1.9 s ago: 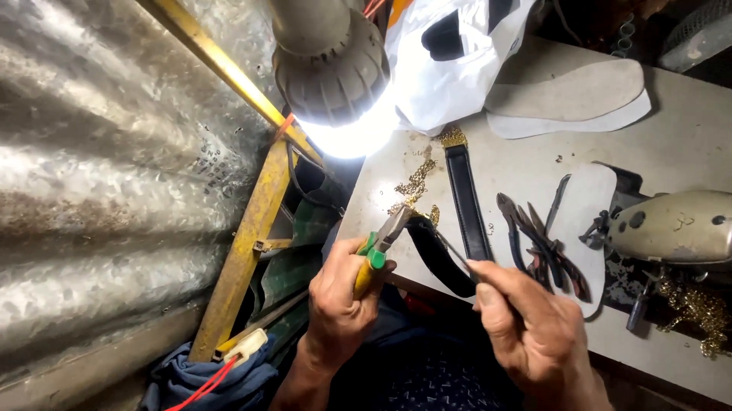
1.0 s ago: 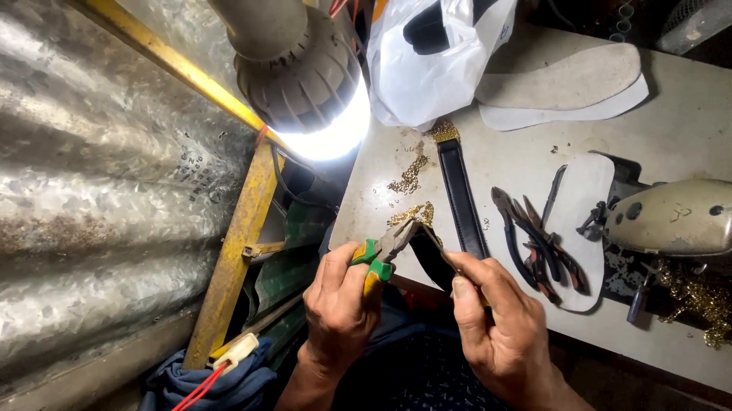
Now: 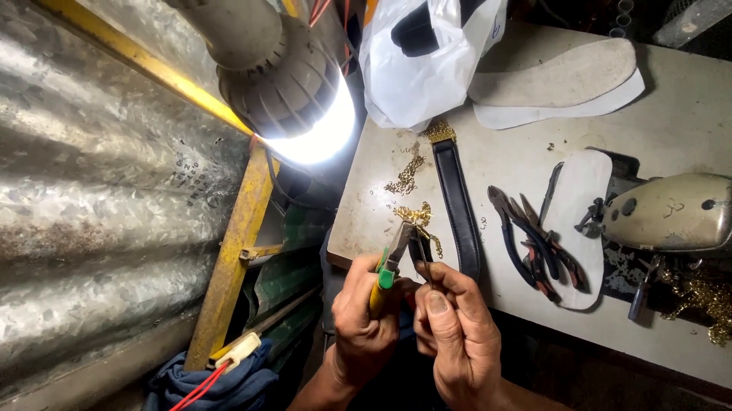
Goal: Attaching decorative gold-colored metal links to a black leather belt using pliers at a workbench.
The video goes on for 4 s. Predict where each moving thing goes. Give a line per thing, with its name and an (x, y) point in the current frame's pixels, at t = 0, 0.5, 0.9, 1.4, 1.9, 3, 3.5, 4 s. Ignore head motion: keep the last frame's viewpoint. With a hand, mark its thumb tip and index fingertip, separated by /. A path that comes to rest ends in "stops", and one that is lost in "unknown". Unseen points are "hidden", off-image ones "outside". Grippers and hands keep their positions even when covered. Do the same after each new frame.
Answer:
green and yellow handled pliers: (388, 266) (388, 264) (389, 268) (395, 272) (398, 271) (390, 287) (387, 283) (370, 289)
yellow-handled screwdriver: (431, 281) (433, 282) (432, 282) (432, 286) (441, 288) (445, 302) stops
left hand: (400, 281)/(403, 286) (382, 274)/(381, 281) (392, 279)/(392, 280) (419, 291)/(414, 289) (393, 279)/(388, 284) (408, 297)/(408, 298) (399, 290)/(398, 288) (365, 303)/(352, 301)
right hand: (435, 302)/(422, 268) (436, 300)/(423, 269) (436, 303)/(427, 268) (439, 306)/(427, 273) (446, 305)/(435, 270) (457, 317)/(436, 285) stops

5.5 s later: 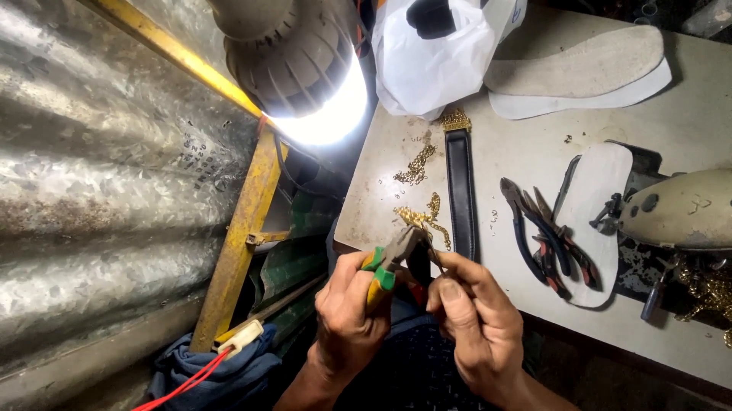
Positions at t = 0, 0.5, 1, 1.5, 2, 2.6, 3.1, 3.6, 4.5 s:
green and yellow handled pliers: (383, 267) (383, 261) (393, 275) (382, 277) (375, 274) (376, 280) (381, 282) (385, 285) (376, 263)
yellow-handled screwdriver: (446, 276) (497, 265) (488, 254) (481, 255) (464, 254) (443, 291) (430, 293) (421, 278) (420, 287)
black leather belt with gold chain ends: (465, 242) (465, 229) (463, 214) (461, 217) (461, 235) (464, 244) stops
left hand: (386, 275)/(386, 281) (387, 271)/(385, 275) (397, 278)/(383, 284) (386, 299)/(369, 281) (389, 283)/(374, 285) (374, 283)/(365, 293) (380, 291)/(372, 292) (380, 299)/(384, 298) (371, 281)/(374, 287)
right hand: (446, 292)/(439, 259) (463, 260)/(461, 251) (450, 248)/(447, 242) (446, 258)/(443, 254) (474, 275)/(464, 243) (443, 296)/(426, 294) (427, 297)/(423, 296) (419, 293)/(419, 269) (422, 289)/(415, 299)

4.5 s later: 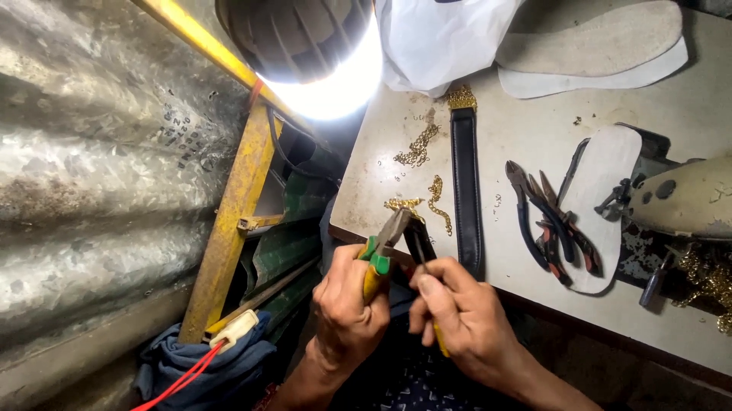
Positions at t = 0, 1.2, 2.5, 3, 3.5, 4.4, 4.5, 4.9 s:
green and yellow handled pliers: (379, 252) (376, 258) (385, 264) (380, 266) (366, 261) (349, 210) (349, 207) (363, 213)
yellow-handled screwdriver: (428, 280) (503, 175) stops
black leather belt with gold chain ends: (469, 232) (456, 237) (459, 239) (458, 243) (456, 245) (452, 214) (453, 211) (458, 208)
left hand: (373, 271)/(377, 277) (386, 268)/(381, 271) (392, 277)/(396, 279) (395, 281)/(387, 291) (382, 278)/(378, 290) (368, 233)/(356, 259) (369, 231)/(357, 255) (381, 227)/(369, 252)
right hand: (427, 279)/(418, 289) (438, 213)/(426, 199) (451, 223)/(439, 204) (442, 223)/(432, 204) (426, 205)/(411, 193) (423, 142)/(404, 132) (423, 142)/(408, 130) (435, 147)/(422, 136)

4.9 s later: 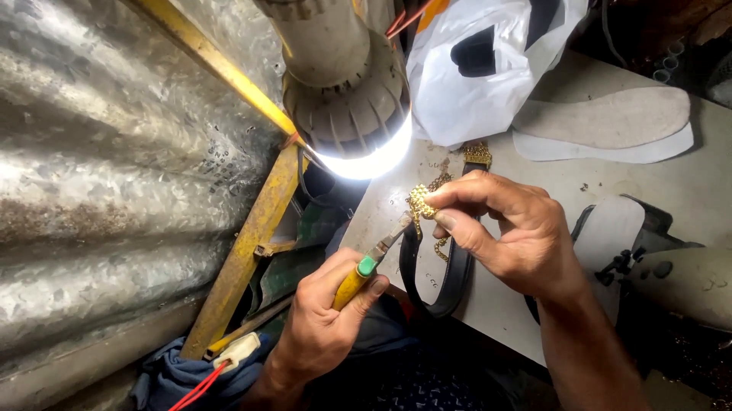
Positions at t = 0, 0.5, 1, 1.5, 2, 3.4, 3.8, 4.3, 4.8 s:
green and yellow handled pliers: (368, 264) (373, 269) (372, 281) (369, 289) (374, 293) (396, 302) (397, 301) stops
black leather belt with gold chain ends: (457, 274) (454, 283) (444, 294) (442, 293) (443, 290) (446, 300) (445, 294) (451, 292) (453, 295)
left hand: (384, 280)/(370, 301) (379, 284)/(363, 302) (378, 298)/(363, 316) (378, 313)/(376, 315) (384, 316)/(385, 322) (404, 327)/(405, 333) (405, 325)/(404, 331) (410, 318)/(398, 336) (403, 307)/(387, 318)
right hand: (442, 215)/(431, 204) (439, 223)/(434, 213) (440, 240)/(428, 229) (438, 243)/(434, 236) (441, 249)/(434, 240) (460, 268)/(451, 260) (468, 260)/(456, 267) (459, 272)/(463, 260) (460, 274)/(463, 265)

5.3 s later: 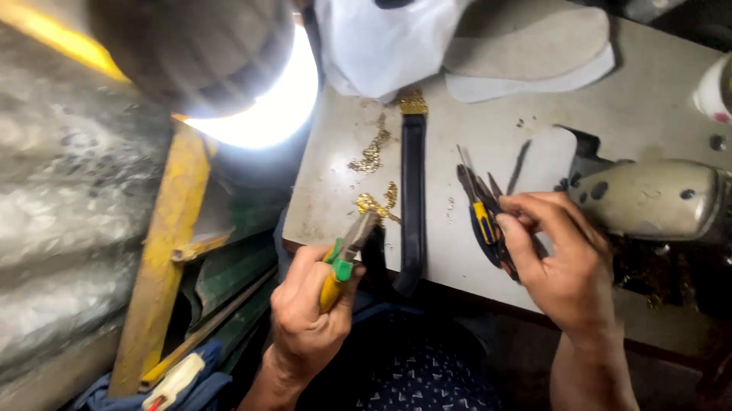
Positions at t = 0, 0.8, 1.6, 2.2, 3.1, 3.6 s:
green and yellow handled pliers: (341, 260) (340, 266) (322, 276) (340, 280) (334, 276) (341, 270)
yellow-handled screwdriver: (477, 203) (476, 204) (454, 135) stops
black leather belt with gold chain ends: (413, 234) (417, 242) (413, 249) (422, 255) stops
black-handled cutting pliers: (482, 217) (482, 217) (482, 217) (498, 225) (509, 237) (577, 315)
left hand: (357, 270)/(343, 284) (356, 278)/(340, 293) (338, 289)/(332, 293) (356, 293)/(339, 312) (349, 287)/(342, 298) (354, 283)/(344, 299)
right hand: (504, 219)/(504, 204) (472, 234)/(501, 212) (479, 192)/(497, 181) (477, 237)/(493, 233) (511, 234)/(525, 232) (611, 341)/(620, 333)

